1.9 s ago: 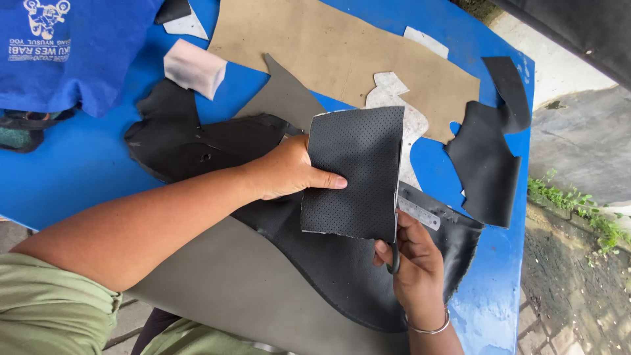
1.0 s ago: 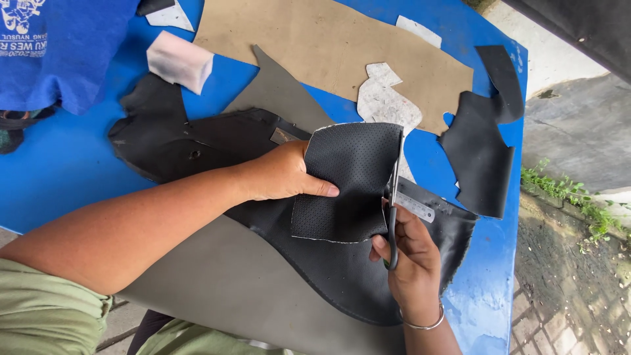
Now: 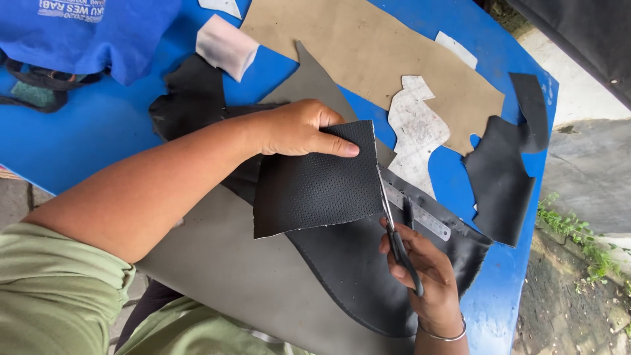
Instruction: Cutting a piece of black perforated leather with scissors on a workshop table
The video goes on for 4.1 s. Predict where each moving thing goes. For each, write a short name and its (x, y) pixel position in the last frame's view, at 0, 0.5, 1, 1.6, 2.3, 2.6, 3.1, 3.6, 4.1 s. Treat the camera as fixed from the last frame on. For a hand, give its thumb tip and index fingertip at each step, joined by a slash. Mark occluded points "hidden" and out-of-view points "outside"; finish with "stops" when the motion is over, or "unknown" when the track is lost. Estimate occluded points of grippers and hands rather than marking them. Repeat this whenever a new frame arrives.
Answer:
black perforated leather piece: (319, 181) (322, 195) (322, 194) (322, 203) (324, 216) (320, 240) (384, 195) (374, 133) (374, 142)
black-handled scissors: (393, 233) (388, 233) (389, 228) (389, 231) (390, 231) (400, 219) (451, 221) (411, 232) (405, 221)
left hand: (354, 152)/(357, 151) (358, 169)/(350, 172) (358, 167)/(344, 171) (359, 179)/(351, 180) (361, 196)/(348, 198) (361, 224)/(354, 221) (345, 273)/(391, 235) (362, 144)/(374, 119) (360, 158)/(374, 127)
right hand: (394, 269)/(386, 226) (379, 268)/(386, 227) (379, 264)/(389, 224) (377, 264)/(387, 226) (377, 264)/(388, 226) (374, 260)/(394, 223) (420, 237)/(436, 217) (399, 255)/(401, 214) (392, 253)/(399, 219)

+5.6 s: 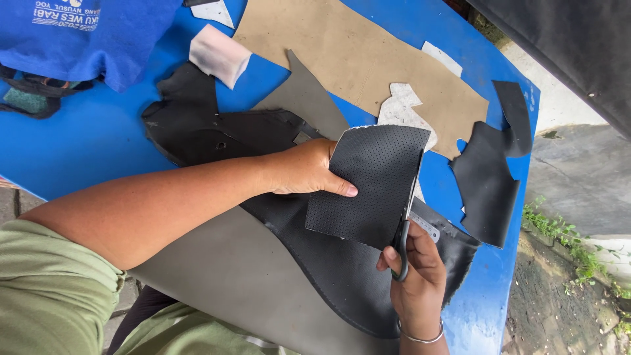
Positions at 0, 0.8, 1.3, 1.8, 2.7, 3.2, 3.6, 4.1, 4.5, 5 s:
black perforated leather piece: (368, 184) (367, 199) (346, 183) (327, 197) (329, 203) (328, 207) (327, 212) (322, 226) (325, 244) (372, 214)
black-handled scissors: (405, 221) (414, 220) (408, 224) (387, 230) (385, 239) (385, 240) (384, 237) (383, 234) (399, 224) (447, 223)
left hand: (353, 196)/(368, 173) (347, 208)/(366, 187) (357, 161)/(367, 160) (345, 177)/(354, 175) (344, 186)/(330, 186) (343, 192)/(339, 192) (342, 198)/(337, 196) (341, 213)/(334, 211) (347, 232)/(333, 226) (346, 265)/(359, 252)
right hand: (389, 250)/(399, 219) (397, 249)/(407, 219) (401, 259)/(403, 217) (376, 266)/(385, 227) (375, 271)/(380, 231) (376, 268)/(384, 231) (374, 271)/(386, 234) (375, 268)/(379, 233) (374, 261)/(400, 225) (411, 239)/(427, 226)

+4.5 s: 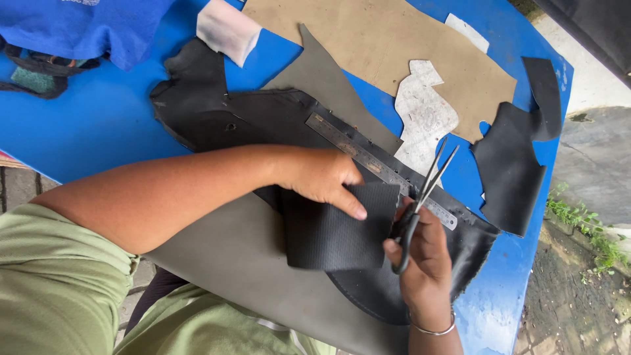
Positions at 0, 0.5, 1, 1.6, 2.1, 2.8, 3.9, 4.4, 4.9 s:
black perforated leather piece: (337, 229) (388, 199) (387, 135) (382, 131) (380, 147) (385, 168) (378, 182) (373, 191) (355, 171)
black-handled scissors: (415, 210) (468, 210) (432, 214) (413, 217) (412, 221) (418, 212) (417, 209) (421, 199) (433, 213)
left hand: (360, 217)/(346, 210) (359, 251)/(372, 238) (373, 145)/(381, 122) (373, 142)/(382, 106) (372, 156)/(383, 122) (371, 172)/(385, 142) (367, 190)/(383, 166) (362, 196)/(375, 172) (370, 148)/(375, 142)
right hand: (388, 248)/(417, 211) (429, 225)/(445, 213) (418, 245)/(422, 207) (399, 247)/(407, 209) (396, 246)/(406, 210) (405, 244)/(409, 210) (401, 235)/(406, 203) (401, 228)/(408, 205) (426, 241)/(431, 205)

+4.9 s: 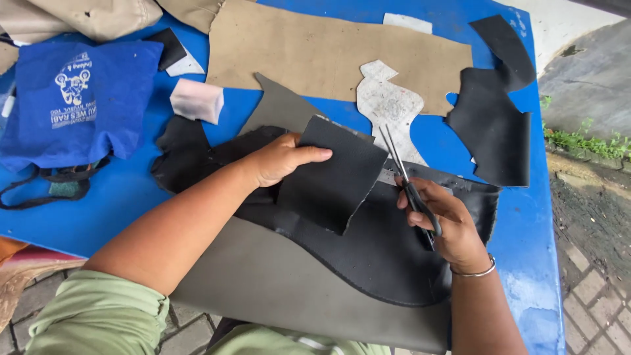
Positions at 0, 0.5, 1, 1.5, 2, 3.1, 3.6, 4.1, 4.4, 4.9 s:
black perforated leather piece: (330, 176) (325, 182) (324, 191) (326, 194) (325, 200) (312, 205) (310, 206) (308, 211) (308, 213) (346, 184)
black-handled scissors: (409, 189) (396, 195) (380, 197) (384, 199) (383, 205) (375, 189) (371, 195) (366, 193) (364, 193) (412, 165)
left hand: (335, 153)/(340, 146) (324, 164)/(330, 156) (327, 180)/(331, 174) (331, 178)/(335, 174) (333, 187)/(337, 180) (322, 169)/(332, 163) (322, 169)/(333, 165) (323, 175)/(335, 169) (323, 176)/(334, 173) (307, 140)/(329, 167)
right hand: (410, 216)/(406, 183) (403, 226)/(394, 195) (383, 226)/(378, 194) (383, 229)/(378, 190) (383, 234)/(380, 195) (383, 219)/(382, 175) (377, 222)/(375, 185) (370, 219)/(368, 181) (371, 217)/(368, 182) (383, 182)/(403, 163)

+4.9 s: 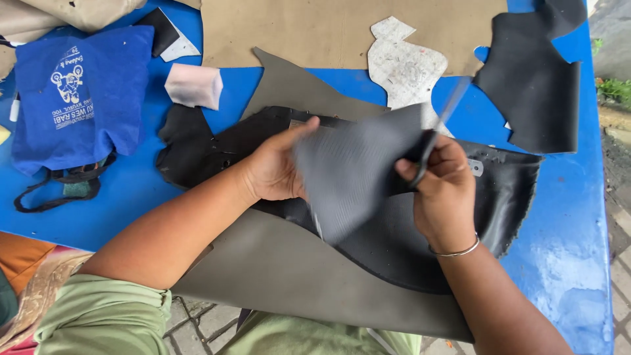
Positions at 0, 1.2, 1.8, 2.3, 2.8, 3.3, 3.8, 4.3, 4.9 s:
black perforated leather piece: (355, 168) (324, 118) (328, 136) (313, 106) (315, 112) (326, 125) (336, 144) (315, 168) (310, 184)
black-handled scissors: (431, 141) (406, 159) (399, 152) (400, 146) (393, 153) (387, 159) (389, 154) (396, 162) (384, 188)
left hand: (308, 122)/(334, 151) (311, 109)/(307, 92) (330, 137)/(322, 111) (316, 123)/(310, 98) (301, 116)/(301, 88) (312, 130)/(313, 100) (319, 145)/(324, 115) (307, 133)/(323, 139) (312, 148)/(322, 160)
right hand: (398, 162)/(420, 139) (397, 182)/(405, 147) (391, 178)/(397, 151) (393, 179)/(404, 150) (392, 187)/(393, 159) (387, 191)/(383, 167) (389, 189)/(383, 166) (401, 196)/(390, 170) (392, 219)/(383, 193)

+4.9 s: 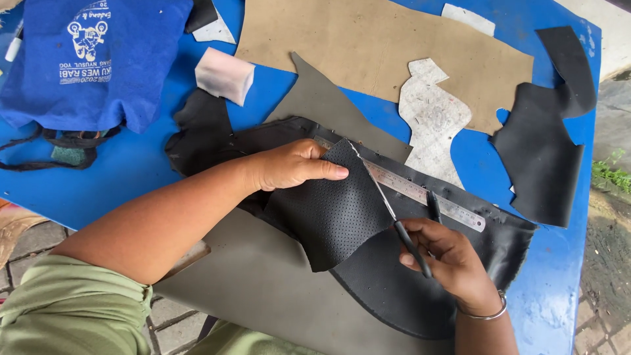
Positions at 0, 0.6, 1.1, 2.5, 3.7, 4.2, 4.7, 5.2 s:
black perforated leather piece: (332, 207) (331, 221) (333, 229) (379, 169) (368, 147) (373, 160) (376, 170) (361, 181)
black-handled scissors: (398, 225) (398, 223) (389, 229) (400, 221) (403, 225) (414, 207) (419, 201) (430, 204)
left hand: (343, 173)/(348, 186) (347, 190)/(344, 204) (348, 198)/(332, 212) (355, 180)/(372, 166) (354, 174)/(360, 131) (355, 184)/(363, 145) (354, 193)/(364, 156) (346, 169)/(362, 165)
right hand: (401, 258)/(396, 230) (414, 253)/(392, 233) (392, 261)/(385, 238) (371, 248)/(384, 212) (388, 238)/(392, 233) (397, 236)/(397, 227) (400, 233)/(401, 220) (424, 239)/(407, 209)

